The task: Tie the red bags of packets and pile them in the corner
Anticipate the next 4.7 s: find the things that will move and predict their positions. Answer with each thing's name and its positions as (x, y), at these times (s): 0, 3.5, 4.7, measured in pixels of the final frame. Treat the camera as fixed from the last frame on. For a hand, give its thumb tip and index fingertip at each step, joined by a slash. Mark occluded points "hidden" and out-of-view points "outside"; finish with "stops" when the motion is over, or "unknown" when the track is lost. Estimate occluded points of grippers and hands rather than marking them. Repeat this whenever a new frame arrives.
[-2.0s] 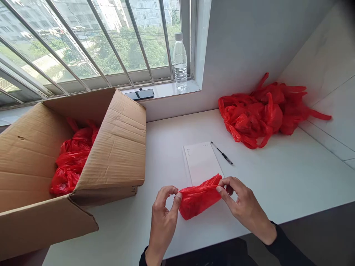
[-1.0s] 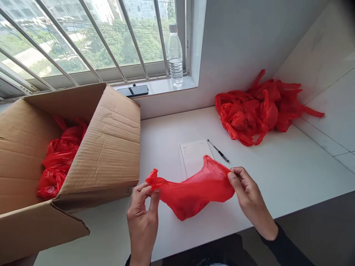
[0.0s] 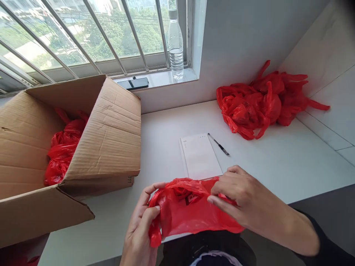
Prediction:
red plastic bag of packets: (191, 209) (191, 208) (201, 212)
left hand: (163, 201)/(160, 186) (179, 187)/(183, 182) (184, 207)/(189, 189)

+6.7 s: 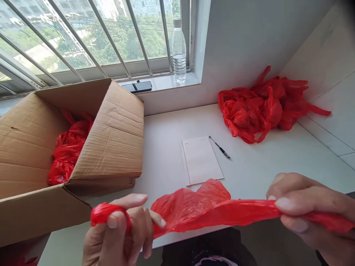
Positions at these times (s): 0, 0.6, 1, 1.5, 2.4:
red plastic bag of packets: (193, 209) (190, 209) (193, 212) (193, 215) (198, 203)
left hand: (115, 208)/(143, 197) (187, 181)/(199, 198) (183, 213)/(196, 199) (178, 216)/(180, 194) (195, 208)/(198, 189)
right hand: (278, 219)/(281, 210) (204, 193)/(204, 195) (196, 186)/(185, 179) (199, 190)/(196, 193) (205, 202)/(196, 187)

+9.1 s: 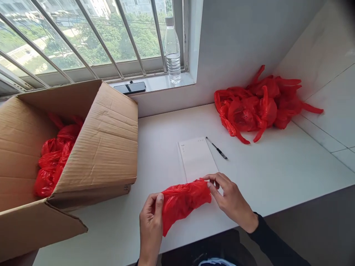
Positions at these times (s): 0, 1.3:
red plastic bag of packets: (183, 202) (199, 198)
left hand: (164, 196)/(169, 196) (170, 207)/(167, 209)
right hand: (209, 184)/(203, 182) (231, 188)/(230, 189)

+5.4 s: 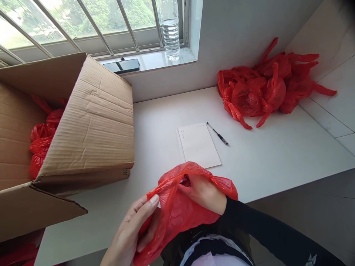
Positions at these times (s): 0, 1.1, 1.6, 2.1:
red plastic bag of packets: (183, 203) (187, 201) (188, 200) (188, 198)
left hand: (159, 199)/(158, 220) (165, 190)/(172, 195) (169, 192)/(177, 187) (170, 195)/(172, 183)
right hand: (178, 183)/(179, 182) (203, 187)/(194, 184) (200, 184)/(191, 187) (202, 194)/(194, 195)

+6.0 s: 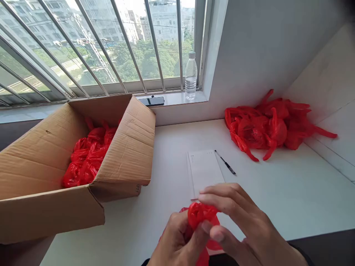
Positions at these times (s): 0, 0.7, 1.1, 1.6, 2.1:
red plastic bag of packets: (199, 231) (200, 227) (207, 230) (199, 225) (199, 226)
right hand: (209, 231)/(200, 207) (199, 211)/(193, 199) (199, 201)/(193, 202) (224, 193)/(227, 202) (206, 230)/(202, 227)

